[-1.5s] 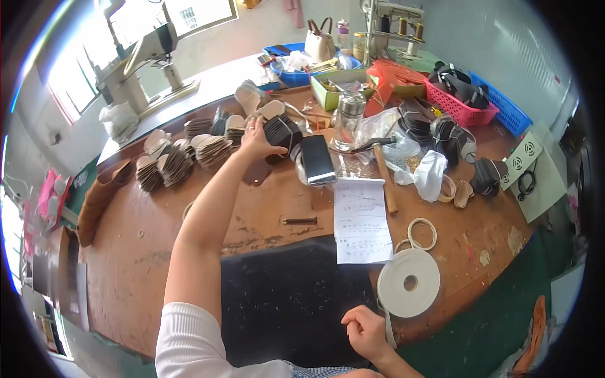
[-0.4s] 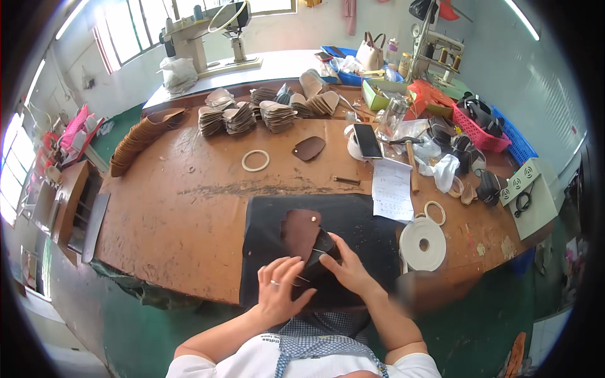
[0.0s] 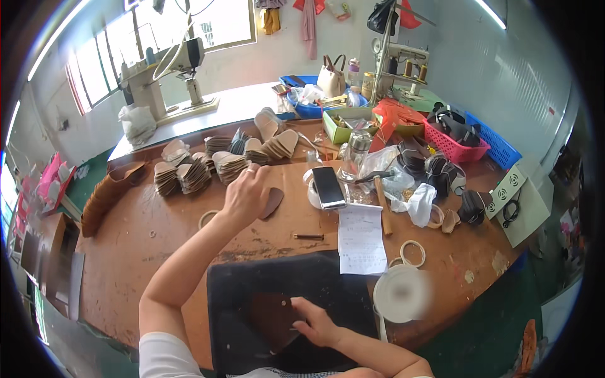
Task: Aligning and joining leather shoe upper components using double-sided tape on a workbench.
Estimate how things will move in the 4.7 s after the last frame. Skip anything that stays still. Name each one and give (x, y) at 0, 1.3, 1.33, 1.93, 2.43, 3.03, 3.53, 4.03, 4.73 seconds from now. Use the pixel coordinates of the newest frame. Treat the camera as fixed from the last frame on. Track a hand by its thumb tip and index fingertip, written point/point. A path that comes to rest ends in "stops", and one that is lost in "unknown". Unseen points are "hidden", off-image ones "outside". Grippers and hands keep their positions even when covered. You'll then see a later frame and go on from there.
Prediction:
brown leather piece with brass stud: (270, 319) hidden hidden (259, 307) stops
small round jar: hidden (302, 148) (301, 147) (278, 161) (284, 167) (275, 165) (274, 189) (188, 251) (178, 253)
loose white tape strip: (308, 143) (297, 159) (295, 159) (279, 146) (286, 149) (278, 157) (277, 169) (288, 171) (288, 171)
left hand: (263, 185)/(266, 169) (295, 160)/(290, 155) (295, 159)/(291, 154) (270, 175)/(265, 170) (282, 181)/(276, 175) (280, 178)/(275, 172) (274, 205)/(268, 198) (198, 261)/(190, 255) (184, 262)/(177, 248)
right hand: (285, 324)/(283, 300) (280, 316)/(281, 311) (281, 316)/(282, 312) (290, 309)/(287, 306) (289, 290)/(288, 287) (283, 175)/(282, 174) (301, 178)/(298, 174) (321, 299)/(317, 296) (325, 329)/(319, 326)

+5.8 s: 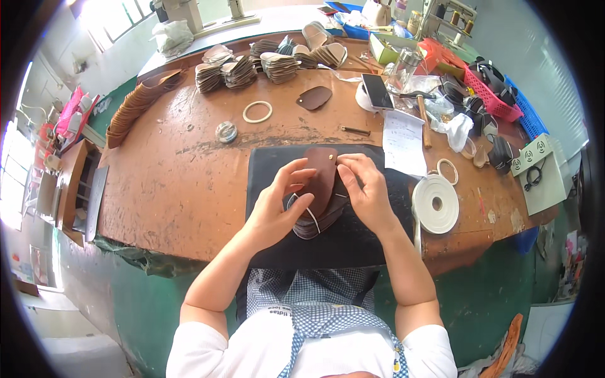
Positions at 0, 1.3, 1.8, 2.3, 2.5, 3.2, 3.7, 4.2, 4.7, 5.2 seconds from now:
stack of grey-backed leather pieces: (314, 217) (325, 200) (318, 215) (331, 230) (326, 226) (320, 224) (323, 218) (332, 221) (306, 216) (309, 161)
brown leather piece with brass stud: (320, 178) (371, 160) (371, 160) (371, 160) (371, 160) (371, 160) (371, 160) hidden hidden hidden
brown leather piece with brass stud: (314, 97) (314, 97) (314, 97) (314, 97) (314, 97) (352, 92) (351, 138) (367, 158) stops
thin rubber bands: (313, 219) (333, 199) (306, 210) (333, 234) (319, 232) (313, 225) (321, 218) (316, 232) (282, 247) (248, 191)
left hand: (309, 199)/(306, 159) (312, 227)/(309, 221) (304, 259)/(287, 233) (299, 237)/(301, 218) (298, 162)/(299, 150) (332, 93)/(340, 87) (338, 145)/(352, 143) (319, 231)/(311, 220) (281, 255)/(280, 253) (225, 191)/(222, 195)
right hand: (340, 169)/(338, 162) (319, 176)/(326, 164) (315, 210)/(320, 182) (342, 239)/(345, 196) (339, 234)/(341, 189) (329, 234)/(334, 187) (334, 229)/(342, 183) (335, 234)/(340, 183) (318, 212)/(315, 171) (326, 157)/(339, 133)

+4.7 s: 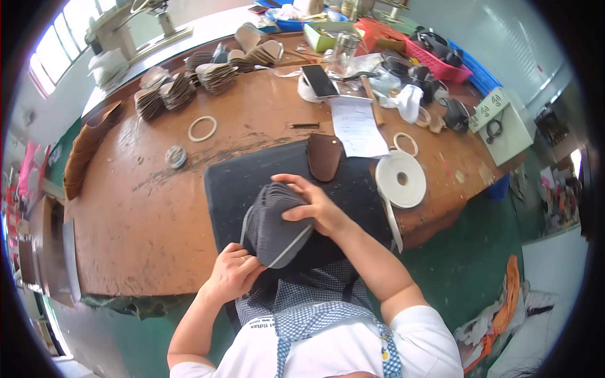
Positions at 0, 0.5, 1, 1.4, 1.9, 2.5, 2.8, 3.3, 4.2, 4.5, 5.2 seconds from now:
stack of grey-backed leather pieces: (278, 225) (271, 168) (265, 187) (265, 186) (270, 185) (270, 197) (279, 193) (280, 195) (291, 192) stops
brown leather piece with brass stud: (324, 156) (324, 156) (324, 156) (324, 156) (324, 156) (324, 156) (324, 156) (331, 148) (280, 124) stops
small round jar: (176, 157) (176, 157) (182, 136) (183, 127) stops
thin rubber bands: (262, 260) (213, 209) (188, 178) (210, 153) (246, 118) stops
left hand: (264, 268)/(262, 267) (192, 217)/(190, 221) (190, 146)/(169, 141) (238, 113)/(231, 101) (241, 185)/(233, 173) (263, 219)/(246, 176) (264, 227)/(235, 196) (259, 225)/(237, 195) (274, 216)/(251, 172) (247, 213)/(231, 189) (262, 238)/(254, 226)
right hand: (290, 219)/(277, 177) (285, 161)/(294, 133) (270, 199)/(294, 153) (265, 203)/(286, 153) (270, 200)/(294, 152) (279, 234)/(297, 185) (338, 164)/(348, 154) (337, 157)/(352, 164) (305, 145)/(307, 142) (329, 197)/(327, 193) (342, 203)/(341, 199)

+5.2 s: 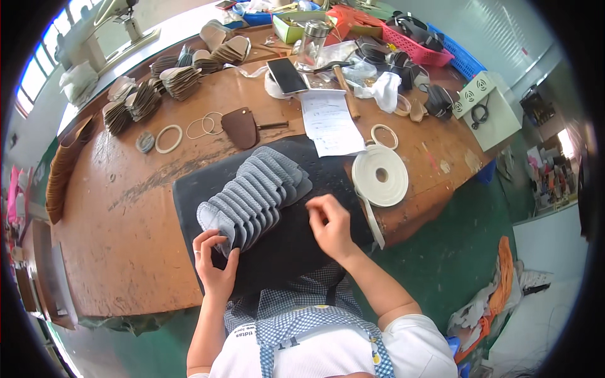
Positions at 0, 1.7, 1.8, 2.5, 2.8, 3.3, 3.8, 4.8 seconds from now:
grey-backed brown leather piece: hidden hidden hidden (231, 253) (235, 254) (177, 250) (157, 265) (157, 265)
grey-backed brown leather piece: hidden hidden hidden (221, 259) (214, 267) (250, 236) (293, 216) (293, 216)
grey-backed brown leather piece: hidden hidden hidden hidden hidden hidden (230, 222) (172, 241)
left hand: (233, 251)/(222, 240) (217, 260)/(209, 250) (218, 258)/(210, 249) (231, 261)/(228, 259) (242, 260)/(240, 257) (165, 262)/(165, 261) (225, 249)/(211, 236) (158, 262)/(156, 262)
right hand: (311, 207)/(310, 203) (438, 246)/(413, 262) (381, 240)/(377, 255) (246, 263)/(242, 243) (244, 263)/(245, 244) (316, 217)/(311, 212) (315, 225)/(307, 216) (316, 219)/(312, 213)

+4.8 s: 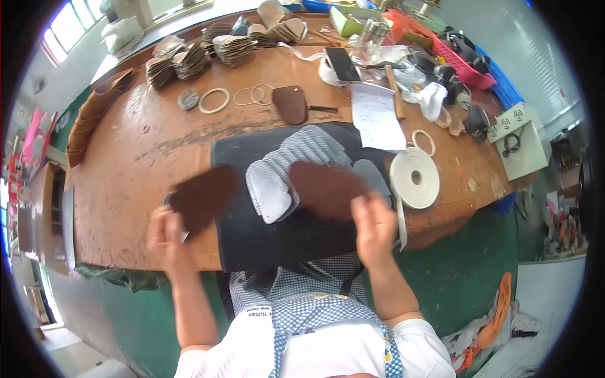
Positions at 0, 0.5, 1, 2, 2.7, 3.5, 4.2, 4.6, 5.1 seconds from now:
grey-backed brown leather piece: (202, 198) (168, 214) (168, 214) (168, 214) hidden hidden hidden hidden hidden
grey-backed brown leather piece: (328, 191) (378, 182) (378, 182) (378, 182) hidden hidden hidden hidden hidden
grey-backed brown leather piece: (268, 193) (268, 193) (262, 184) (237, 198) (168, 207) (168, 207) hidden hidden hidden
grey-backed brown leather piece: hidden hidden hidden (262, 170) (376, 172) (374, 165) hidden hidden hidden
grey-backed brown leather piece: hidden hidden hidden hidden (277, 187) (192, 189) (171, 207) (171, 207) hidden
grey-backed brown leather piece: hidden hidden hidden hidden hidden (354, 169) (385, 178) stops
grey-backed brown leather piece: hidden hidden hidden hidden hidden (277, 186) (276, 179) (226, 191) (176, 207)
grey-backed brown leather piece: hidden hidden hidden hidden hidden hidden hidden (278, 190) (342, 153)
left hand: (182, 217)/(180, 218) (259, 216)/(246, 198) (270, 211)/(268, 204) (226, 212)/(230, 212) (263, 217)/(254, 202) (185, 213)/(180, 211) (275, 204)/(273, 198) (195, 214)/(195, 208) (219, 216)/(213, 203)
right hand: (357, 203)/(353, 197) (347, 203)/(343, 197) (293, 223)/(291, 206) (269, 184)/(282, 165) (366, 197)/(373, 189) (363, 192)/(366, 172) (305, 216)/(305, 201) (286, 213)/(300, 187) (338, 185)/(343, 172)

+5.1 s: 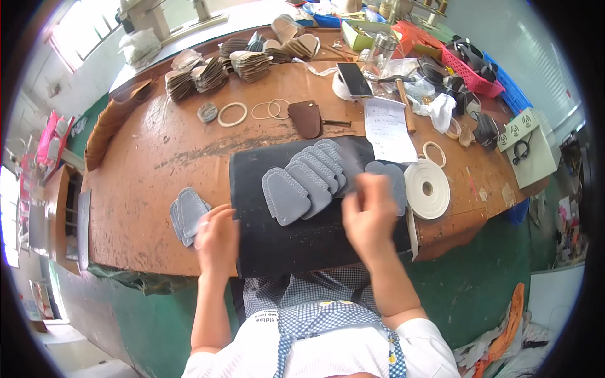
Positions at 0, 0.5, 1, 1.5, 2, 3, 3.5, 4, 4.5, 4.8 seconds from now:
grey-backed brown leather piece: (353, 165) (390, 189) hidden hidden hidden hidden hidden hidden hidden hidden
grey-backed brown leather piece: (285, 196) (287, 198) (181, 200) (193, 213) (193, 213) hidden hidden hidden hidden hidden
grey-backed brown leather piece: hidden hidden (302, 192) (299, 183) (273, 207) (188, 214) hidden hidden hidden hidden
grey-backed brown leather piece: hidden hidden hidden hidden (344, 199) (399, 187) hidden hidden hidden hidden
grey-backed brown leather piece: hidden hidden hidden hidden (308, 180) (306, 214) (193, 202) (201, 207) (201, 207) hidden
grey-backed brown leather piece: hidden hidden hidden hidden hidden (320, 223) (394, 182) (399, 187) hidden hidden
grey-backed brown leather piece: hidden hidden hidden hidden hidden (316, 173) (316, 173) (317, 177) (184, 185) (189, 204)
left hand: (235, 224)/(229, 212) (288, 227)/(286, 220) (184, 217)/(180, 216) (309, 211)/(305, 201) (244, 220)/(243, 218) (304, 236)/(302, 234) (213, 212)/(210, 206) (317, 204)/(315, 199) (179, 207)/(175, 201) (227, 200)/(224, 191)
right hand: (349, 197)/(354, 183) (310, 240)/(314, 218) (387, 207)/(395, 185) (331, 220)/(331, 212) (366, 213)/(366, 200) (316, 231)/(317, 216) (382, 207)/(384, 191) (337, 213)/(342, 194) (391, 201)/(395, 181) (381, 207)/(387, 192)

